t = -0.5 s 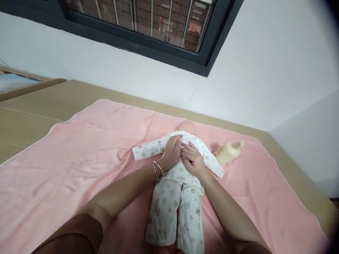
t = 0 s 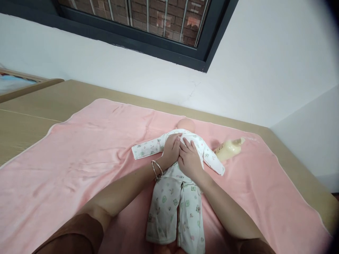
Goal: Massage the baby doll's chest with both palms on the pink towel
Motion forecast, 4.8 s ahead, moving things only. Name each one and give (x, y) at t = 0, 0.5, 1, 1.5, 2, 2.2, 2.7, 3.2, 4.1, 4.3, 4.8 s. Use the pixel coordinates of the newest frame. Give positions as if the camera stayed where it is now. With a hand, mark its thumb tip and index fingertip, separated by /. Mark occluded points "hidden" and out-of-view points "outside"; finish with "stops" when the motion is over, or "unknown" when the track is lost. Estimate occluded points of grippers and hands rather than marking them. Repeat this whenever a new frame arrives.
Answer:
left hand: (178, 137)/(183, 135) (179, 137)/(184, 136) (179, 137)/(184, 136) (181, 142)/(183, 135) (183, 142)/(180, 135) stops
right hand: (179, 155)/(173, 145) (185, 147)/(180, 138) (187, 145)/(182, 143) (190, 144)/(192, 137) (191, 142)/(192, 137) (190, 142)/(191, 135) (190, 143)/(192, 136) (189, 147)/(192, 140) (190, 143)/(193, 137) (190, 143)/(192, 136) (191, 144)/(191, 136)

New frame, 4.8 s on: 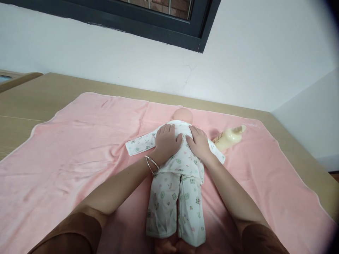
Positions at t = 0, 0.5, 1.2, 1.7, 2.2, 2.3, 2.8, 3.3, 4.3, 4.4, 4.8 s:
left hand: (180, 134)/(176, 127) (182, 135)/(181, 135) (181, 135)/(182, 134) (182, 135)/(182, 130) (181, 134)/(181, 127) (181, 134)/(181, 127) (181, 134)/(181, 127) (181, 135)/(183, 132) (181, 135)/(181, 130) (184, 135)/(183, 127) (181, 135)/(181, 137)
right hand: (187, 136)/(188, 127) (188, 139)/(185, 133) (187, 139)/(187, 132) (187, 138)/(184, 128) (189, 133)/(187, 129) (189, 133)/(188, 128) (189, 133)/(188, 128) (188, 137)/(186, 128) (187, 134)/(187, 130) (188, 133)/(188, 126) (185, 139)/(184, 130)

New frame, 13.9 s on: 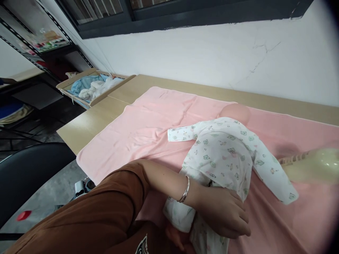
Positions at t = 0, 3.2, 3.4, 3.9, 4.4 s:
left hand: (241, 237)/(240, 236) (300, 158)/(324, 182) (306, 145)/(330, 167) (319, 136)/outside (248, 140)/(277, 156)

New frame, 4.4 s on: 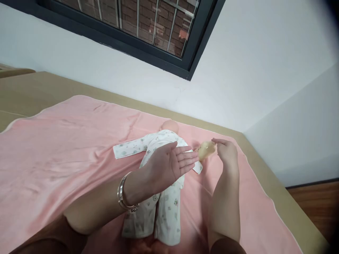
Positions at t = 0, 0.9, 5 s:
left hand: (180, 142)/(192, 147) (165, 130)/(177, 133) (160, 125)/(176, 119)
right hand: (220, 145)/(211, 140) (196, 141)/(191, 138) (146, 188)/(161, 143)

